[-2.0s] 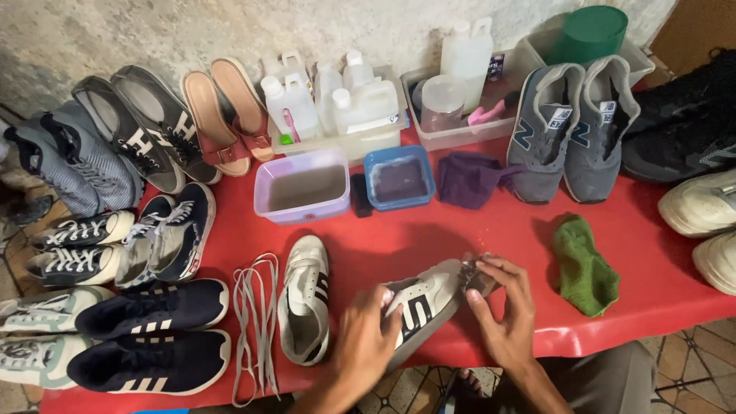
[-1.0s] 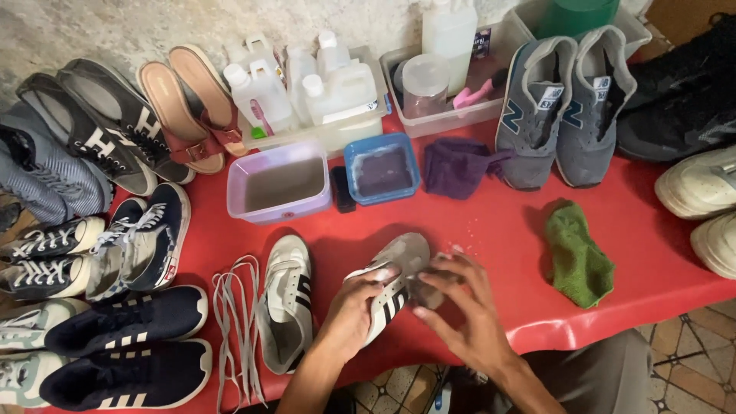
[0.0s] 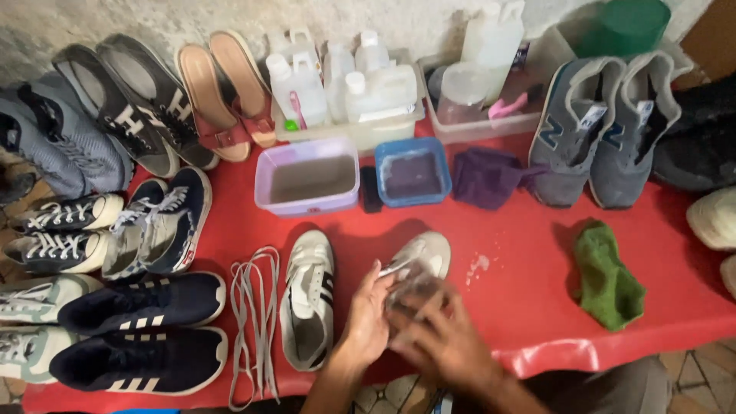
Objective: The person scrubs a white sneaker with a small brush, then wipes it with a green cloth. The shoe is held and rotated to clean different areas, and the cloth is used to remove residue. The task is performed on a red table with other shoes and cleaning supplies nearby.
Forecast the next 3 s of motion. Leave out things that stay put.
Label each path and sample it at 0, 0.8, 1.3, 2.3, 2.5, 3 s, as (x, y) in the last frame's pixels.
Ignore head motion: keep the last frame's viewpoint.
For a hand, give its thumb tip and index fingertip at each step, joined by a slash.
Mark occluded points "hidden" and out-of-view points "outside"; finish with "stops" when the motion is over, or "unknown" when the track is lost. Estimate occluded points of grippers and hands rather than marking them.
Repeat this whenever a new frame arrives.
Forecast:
white sneaker with black stripes: (408, 274) (396, 283) (397, 280) (402, 284) (391, 284) (390, 284)
small wooden brush: (414, 297) (424, 278) (413, 283) (407, 312) (412, 287) (411, 294)
left hand: (377, 265)/(412, 270) (366, 266)/(408, 269) (366, 267)/(409, 268) (357, 282)/(410, 275) (346, 276)/(404, 273) (347, 279)/(406, 269)
right hand: (399, 335)/(400, 316) (410, 308)/(407, 282) (402, 314)/(401, 289) (431, 303)/(427, 284) (393, 322)/(403, 302) (397, 329)/(394, 302)

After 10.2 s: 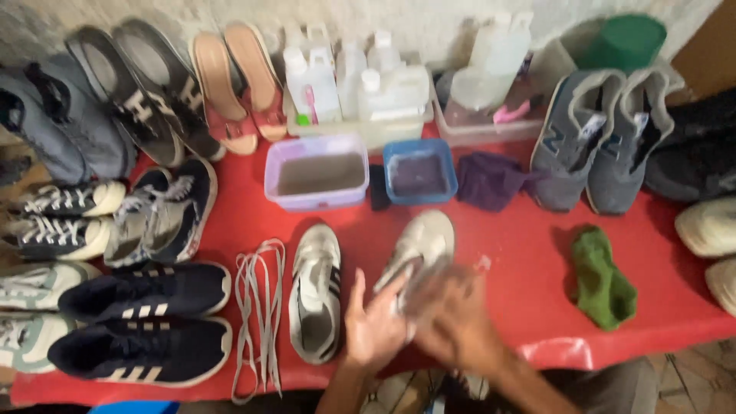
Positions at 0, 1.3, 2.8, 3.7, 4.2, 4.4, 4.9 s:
white sneaker with black stripes: (412, 262) (410, 266) (424, 286) (421, 284) stops
small wooden brush: (427, 286) (431, 279) (505, 260) stops
green cloth: (600, 278) (600, 278) (600, 278) (548, 306) (499, 320) (491, 274) (424, 277)
left hand: (361, 272)/(423, 262) (367, 274)/(419, 267) (411, 308)/(404, 281) (509, 347)/(484, 286) (490, 374)/(473, 323) (424, 319)/(407, 291) (407, 312)/(400, 287)
right hand: (409, 327)/(411, 297) (413, 304)/(415, 278) (498, 264)/(507, 250) (553, 302)/(552, 296) (519, 304)/(506, 294) (492, 279)/(488, 262) (440, 314)/(415, 286)

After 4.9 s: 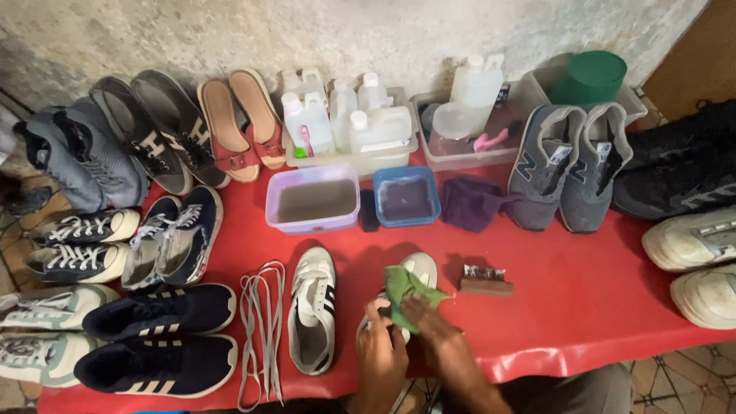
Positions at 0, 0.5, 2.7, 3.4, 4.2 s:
green cloth: (409, 294) (419, 290) (388, 301) (398, 329) (457, 307)
left hand: (395, 326)/(389, 303) (387, 326)/(381, 304) (367, 312)/(368, 316) (365, 311)/(363, 316) (402, 336)/(408, 317)
right hand: (424, 327)/(402, 302) (438, 317)/(407, 295) (409, 316)/(382, 313) (425, 345)/(395, 337) (453, 327)/(448, 307)

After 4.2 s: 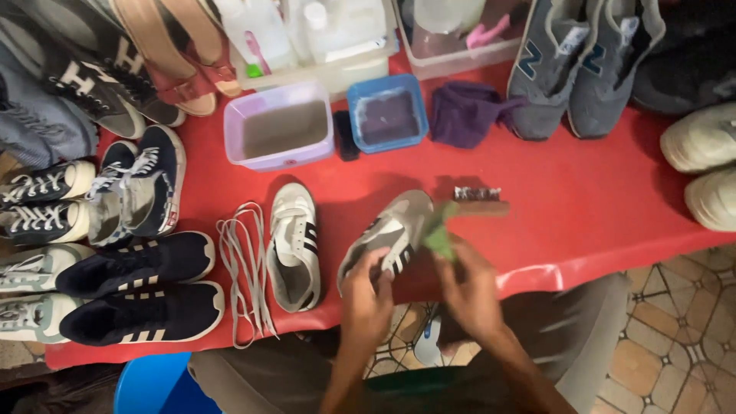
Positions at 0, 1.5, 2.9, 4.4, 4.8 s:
green cloth: (442, 237) (462, 285) (497, 258) (428, 214) (413, 226)
left hand: (385, 271)/(391, 251) (368, 255)/(373, 249) (373, 254)/(379, 234) (389, 230)/(403, 235) (383, 230)/(403, 242)
right hand: (439, 257)/(434, 237) (474, 278)/(467, 268) (520, 238)/(518, 237) (421, 244)/(419, 204) (399, 242)/(393, 211)

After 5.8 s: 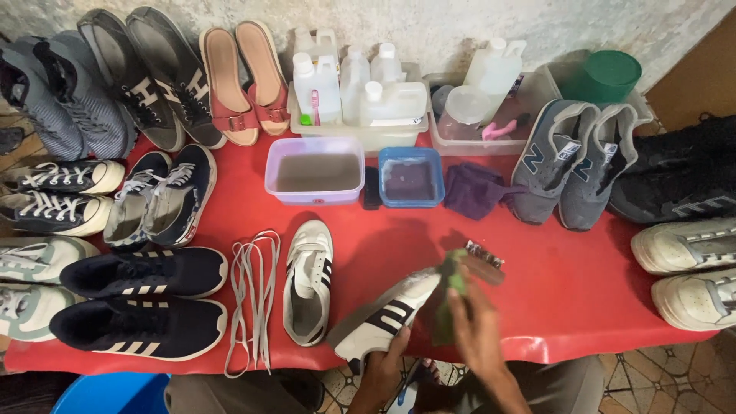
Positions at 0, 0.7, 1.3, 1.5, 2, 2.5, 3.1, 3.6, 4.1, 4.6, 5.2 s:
white sneaker with black stripes: (384, 315) (376, 315) (397, 301) (406, 307) (403, 290) (396, 288) (393, 288) (400, 287) (400, 287) (398, 287) (391, 289)
green cloth: (453, 293) (417, 271) (441, 350) (502, 342) (510, 338) (445, 292) (438, 292) (418, 321) (414, 354) (445, 296) (414, 274)
left hand: (406, 335)/(403, 317) (399, 321)/(408, 324) (387, 298)/(394, 294) (389, 297)/(394, 295) (402, 270)/(391, 274) (401, 265)/(402, 278) (399, 268)/(391, 257) (397, 264)/(383, 253) (395, 269)/(393, 272) (397, 261)/(397, 272) (394, 258)/(379, 253)
right hand: (456, 290)/(454, 270) (411, 310)/(407, 277) (464, 332)/(457, 334) (516, 356)/(519, 324) (516, 331)/(512, 326) (429, 315)/(430, 280) (424, 309)/(424, 274) (411, 354)/(410, 308) (458, 347)/(454, 327) (423, 321)/(434, 284) (410, 280)/(411, 255)

